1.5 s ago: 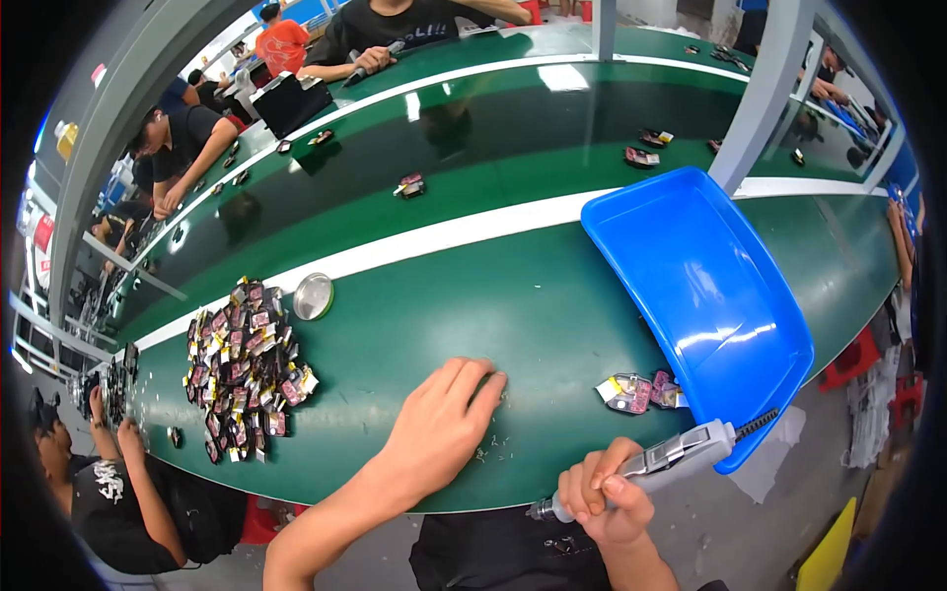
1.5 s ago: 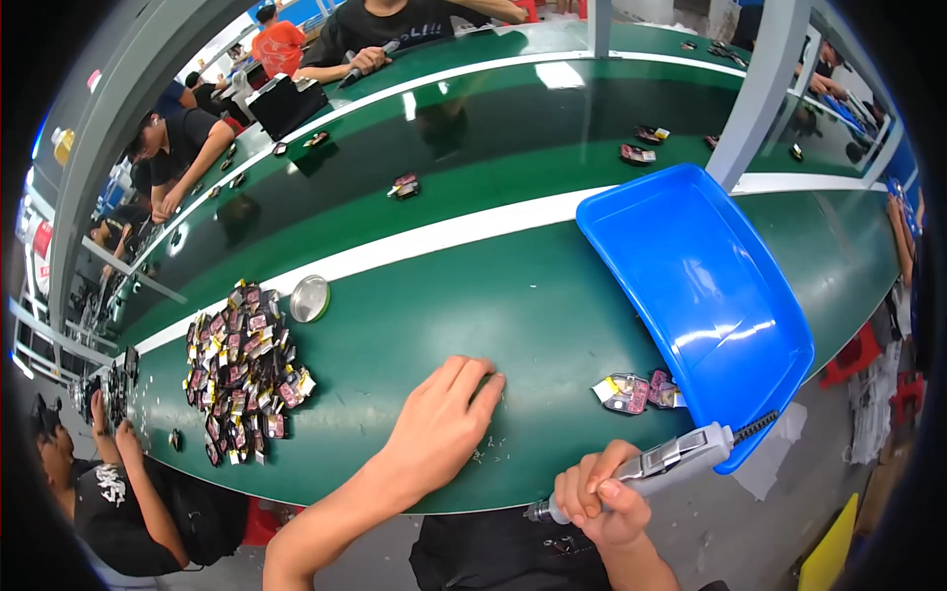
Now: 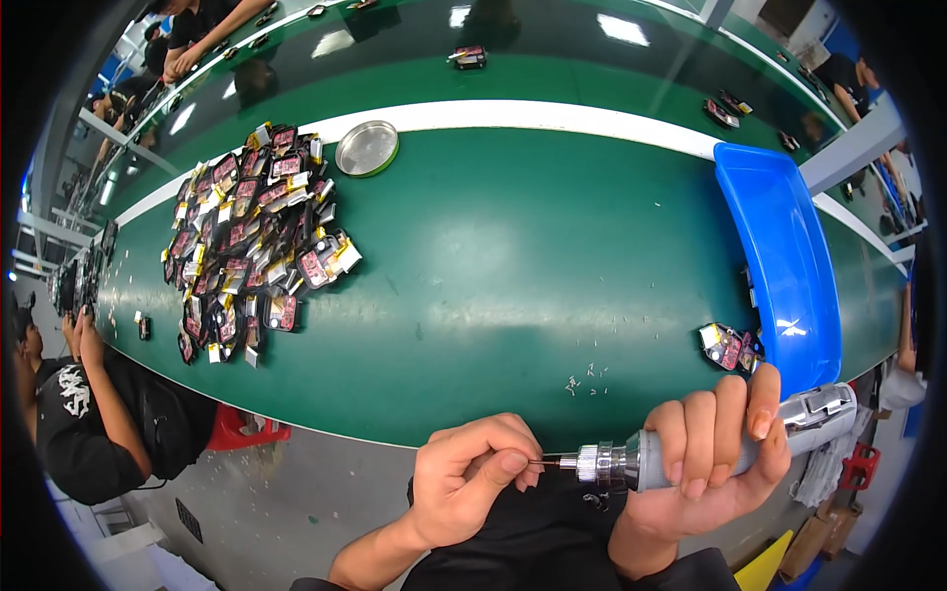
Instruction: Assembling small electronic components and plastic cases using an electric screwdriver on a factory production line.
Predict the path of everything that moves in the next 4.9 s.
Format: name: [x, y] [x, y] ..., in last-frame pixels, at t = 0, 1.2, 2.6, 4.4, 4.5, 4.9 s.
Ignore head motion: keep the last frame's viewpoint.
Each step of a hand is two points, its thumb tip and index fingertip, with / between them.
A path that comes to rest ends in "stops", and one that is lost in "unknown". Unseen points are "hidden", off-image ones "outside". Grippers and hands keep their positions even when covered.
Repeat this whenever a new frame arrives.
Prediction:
grey electric screwdriver: [718, 446] [748, 396] [621, 448] [754, 416] [747, 418] [725, 420]
black case with pink circuit board: [468, 58] [449, 94] [501, 416] [307, 271] [307, 271] hidden
left hand: [525, 455]/[533, 464] [449, 92]/[449, 74] [490, 446]/[511, 405] [290, 320]/[282, 277] [240, 279]/[226, 237] [513, 347]/[540, 306]
right hand: [784, 414]/[758, 429] [752, 377]/[743, 381] [540, 458]/[536, 466] [753, 416]/[741, 414] [752, 413]/[740, 414] [712, 423]/[698, 420]

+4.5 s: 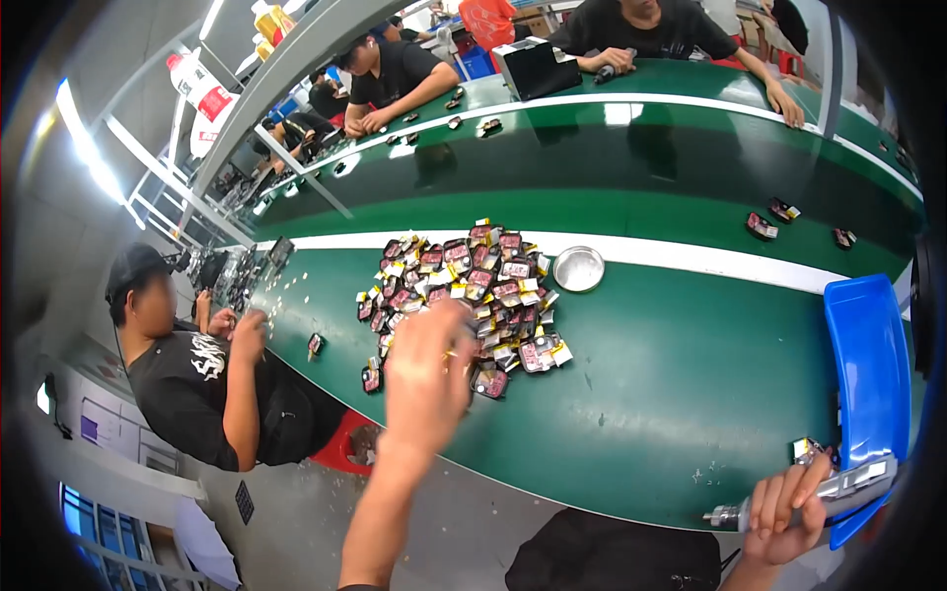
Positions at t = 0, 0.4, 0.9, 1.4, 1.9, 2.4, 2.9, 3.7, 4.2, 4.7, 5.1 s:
grey electric screwdriver: [806, 498] [793, 507] [797, 509] [804, 504] [795, 512] [794, 510] [806, 491] [797, 500] [738, 514] [704, 522] [771, 495]
black case with pink circuit board: [761, 226] [761, 226] [761, 226] [761, 226] [761, 226] [761, 226] [761, 226] [710, 267] [652, 422] [660, 463] [655, 478]
left hand: [460, 344]/[462, 311] [656, 436]/[682, 407] [697, 399]/[710, 391] [661, 503]/[665, 502] [661, 515]/[665, 526] [674, 514]/[662, 527] [696, 500]/[695, 501] [673, 294]/[683, 263] [623, 452]/[642, 421] [624, 488]/[644, 463] [624, 511]/[639, 482]
right hand: [810, 492]/[803, 496] [783, 508]/[774, 506] [773, 515]/[769, 514] [820, 500]/[810, 499] [836, 491]/[820, 499] [834, 493]/[819, 498] [839, 474]/[824, 482] [801, 484]/[788, 494] [729, 514]/[718, 520] [678, 512]/[669, 514] [802, 490]/[780, 500]

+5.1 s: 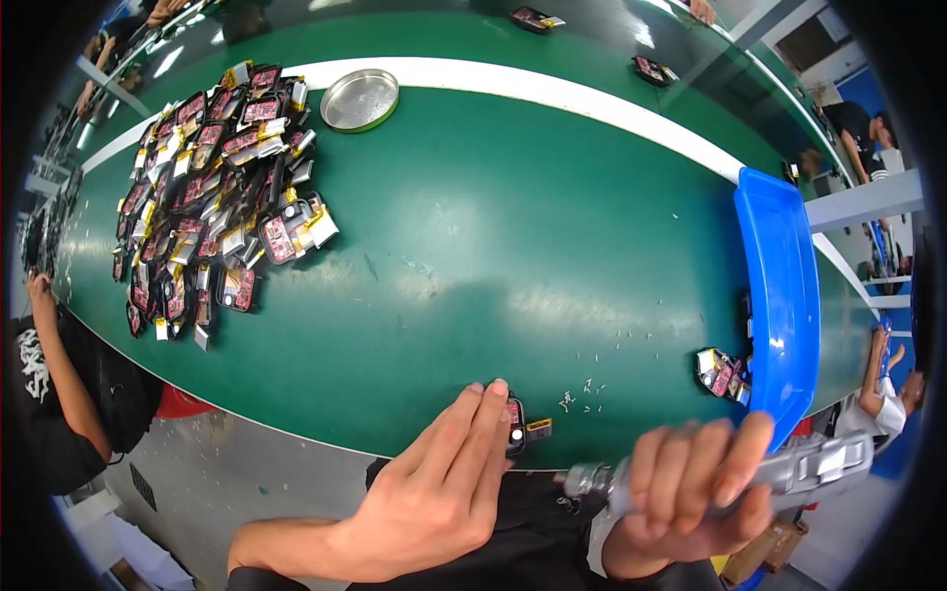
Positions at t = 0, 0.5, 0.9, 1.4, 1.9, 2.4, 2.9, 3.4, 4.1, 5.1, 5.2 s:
grey electric screwdriver: [718, 479] [696, 409] [713, 405] [764, 447] [714, 460] [715, 456] [716, 455] [713, 458] [727, 460] [733, 450] [732, 449]
black case with pink circuit board: [516, 426] [515, 422] [512, 424] [255, 251] hidden hidden hidden hidden hidden hidden hidden
left hand: [479, 458]/[491, 420] [480, 450]/[496, 418] [473, 459]/[488, 415] [277, 299]/[273, 239] [631, 312]/[657, 288] [596, 273]/[608, 258] [617, 301]/[631, 285] [637, 285]/[648, 274] [506, 455]/[525, 470] [541, 467]/[529, 483] [545, 463]/[537, 481]
right hand: [770, 484]/[730, 486] [750, 387]/[705, 407] [605, 429]/[622, 418] [790, 439]/[771, 436] [695, 458]/[689, 454] [693, 456]/[684, 455] [695, 454]/[686, 454] [697, 457]/[687, 453] [779, 437]/[762, 440] [773, 429]/[755, 435] [771, 425]/[753, 431]

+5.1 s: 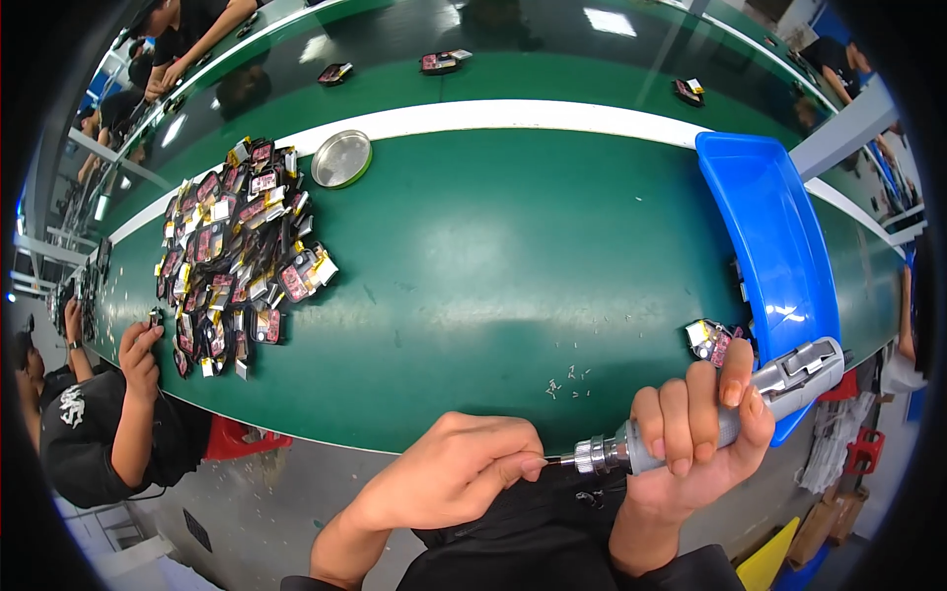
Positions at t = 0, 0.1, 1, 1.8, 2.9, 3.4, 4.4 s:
grey electric screwdriver: [713, 418] [716, 418] [722, 393] [708, 396] [594, 474] [675, 421] [649, 419]
black case with pink circuit board: [334, 72] [334, 72] [334, 72] hidden [504, 418] [505, 423] hidden
left hand: [532, 453]/[524, 470] [537, 449]/[532, 467] [428, 297]/[453, 297] [293, 105]/[293, 99] [485, 446]/[494, 418] [479, 455]/[494, 419] [483, 455]/[498, 420]
right hand: [757, 391]/[736, 400] [757, 388]/[737, 397] [764, 368]/[745, 375] [705, 381]/[693, 387] [558, 464]/[550, 463] [747, 396]/[700, 424] [576, 458]/[593, 439]

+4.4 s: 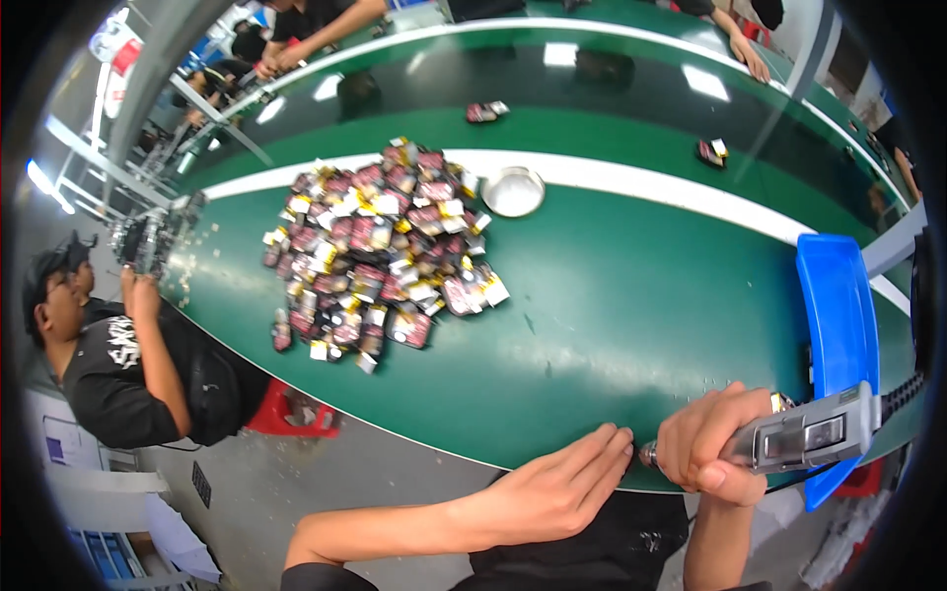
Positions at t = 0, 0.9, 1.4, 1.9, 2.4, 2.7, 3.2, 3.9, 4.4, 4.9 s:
grey electric screwdriver: [758, 443] [777, 469] [779, 472] [792, 480] [788, 480] [789, 463] [775, 438] [779, 441] [745, 481] [677, 505]
black case with pink circuit board: [484, 112] [484, 112] [484, 112] [484, 112] [484, 112] [484, 112] hidden hidden [649, 413] [642, 445]
left hand: [587, 480]/[610, 450] [661, 386]/[692, 367] [669, 379]/[682, 377] [641, 481]/[648, 482] [644, 477]/[639, 479] [650, 471]/[645, 475] [475, 123]/[459, 100] [455, 110]/[460, 95] [607, 438]/[639, 400] [601, 464]/[623, 439]
right hand: [710, 468]/[714, 460] [771, 470]/[760, 472] [769, 474]/[757, 479] [833, 472]/[818, 472] [828, 465]/[811, 472] [825, 444]/[811, 447] [799, 417]/[787, 425] [780, 427]/[770, 434] [739, 479]/[727, 483] [641, 500]/[638, 495]

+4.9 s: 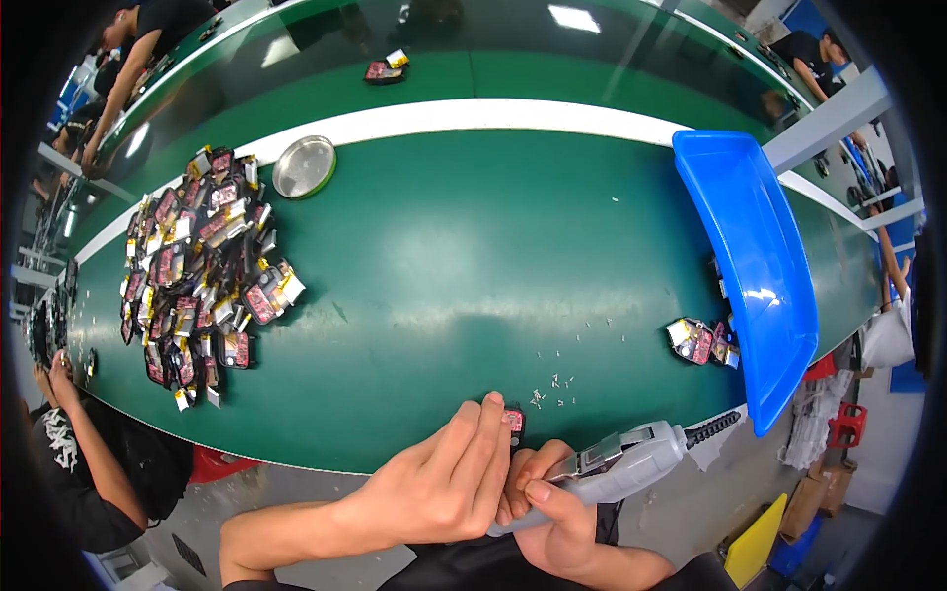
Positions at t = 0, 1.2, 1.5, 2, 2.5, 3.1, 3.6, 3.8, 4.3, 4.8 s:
grey electric screwdriver: [584, 482] [641, 423] [671, 468] [743, 414] [739, 430] [734, 456] [715, 457] [712, 453] [710, 446] [706, 432]
black case with pink circuit board: [512, 426] [504, 433] [521, 433] [296, 340] stops
left hand: [479, 449]/[492, 418] [480, 460]/[482, 433] [494, 464]/[504, 433] [422, 396]/[434, 346] [498, 338]/[516, 330] [506, 436]/[494, 439] [526, 465]/[522, 460] [522, 471]/[531, 462] [526, 468]/[536, 460] [527, 452]/[545, 448]
right hand: [536, 483]/[532, 477] [609, 465]/[623, 439] [564, 517]/[594, 487] [770, 400]/[751, 408] [743, 422]/[723, 432] [767, 443]/[746, 450] [779, 421]/[753, 441] [780, 416]/[754, 434] [776, 409]/[750, 426] [754, 398]/[736, 411]

